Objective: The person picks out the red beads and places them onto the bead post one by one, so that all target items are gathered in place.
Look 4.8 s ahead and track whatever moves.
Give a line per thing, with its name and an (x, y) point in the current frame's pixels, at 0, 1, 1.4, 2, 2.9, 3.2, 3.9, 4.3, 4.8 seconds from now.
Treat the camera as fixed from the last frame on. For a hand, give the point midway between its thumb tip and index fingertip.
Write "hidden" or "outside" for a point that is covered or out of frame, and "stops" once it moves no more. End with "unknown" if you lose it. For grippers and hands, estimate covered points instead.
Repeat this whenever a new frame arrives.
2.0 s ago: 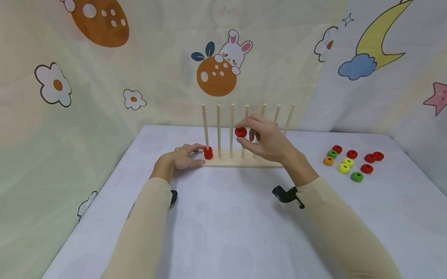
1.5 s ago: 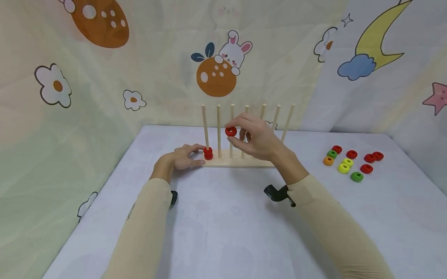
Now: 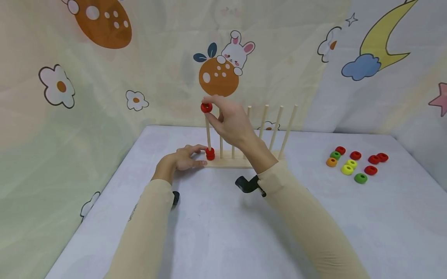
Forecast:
red bead: (206, 108) (209, 147) stops
right hand: (205, 108) (211, 109) (224, 116) (252, 131) (293, 138) (301, 138) (320, 145) (331, 149) (351, 155)

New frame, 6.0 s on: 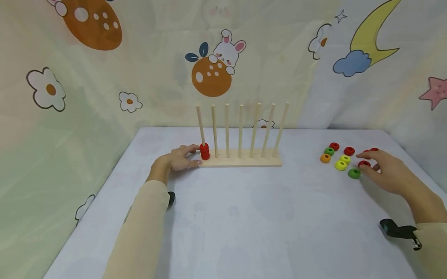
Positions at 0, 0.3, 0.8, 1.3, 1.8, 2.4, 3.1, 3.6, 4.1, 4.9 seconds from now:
red bead: (364, 164) (364, 165) (370, 172) (371, 171) (365, 164) (352, 157) (335, 153) (321, 151) (308, 153) (293, 152)
right hand: (362, 165) (369, 169) (370, 175) (370, 172) (359, 166) (351, 160) (335, 156) (320, 154) (309, 156) (292, 155)

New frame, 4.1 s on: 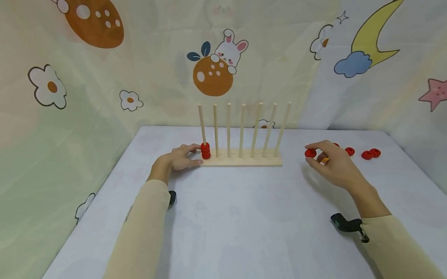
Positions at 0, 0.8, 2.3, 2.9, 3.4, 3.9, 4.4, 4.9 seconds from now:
red bead: (310, 153) (294, 152) (266, 147) (255, 145) (245, 144) (231, 139) (221, 129) (209, 120)
right hand: (309, 156) (293, 155) (265, 150) (252, 148) (243, 147) (230, 142) (219, 132) (208, 122)

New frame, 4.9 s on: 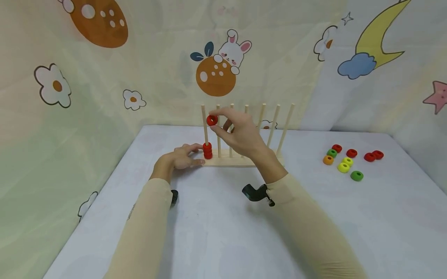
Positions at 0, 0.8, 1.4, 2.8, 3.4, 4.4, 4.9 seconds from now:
red bead: (212, 120) (204, 103) (206, 141) stops
right hand: (211, 122) (202, 102) (213, 112) (299, 140) (320, 144) (362, 144) (365, 156)

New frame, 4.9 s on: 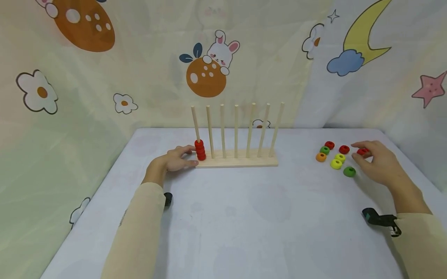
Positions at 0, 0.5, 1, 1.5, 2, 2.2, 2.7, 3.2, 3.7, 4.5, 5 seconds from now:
red bead: (362, 153) (361, 153) (362, 157) (367, 163) (362, 156) (360, 153) (350, 152) (336, 149) (323, 148) (306, 149) (297, 146)
right hand: (356, 152) (361, 155) (363, 160) (368, 166) (360, 156) (358, 155) (350, 154) (336, 152) (322, 151) (305, 153) (295, 150)

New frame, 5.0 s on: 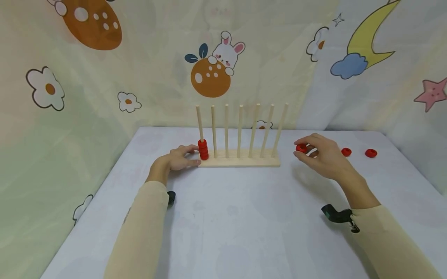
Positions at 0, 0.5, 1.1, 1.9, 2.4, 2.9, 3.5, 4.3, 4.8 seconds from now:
red bead: (301, 147) (292, 147) (281, 146) (264, 142) (256, 136) (245, 130) (230, 124) (210, 116) (201, 107)
right hand: (297, 151) (289, 149) (277, 150) (262, 145) (254, 139) (244, 132) (229, 126) (211, 117) (202, 108)

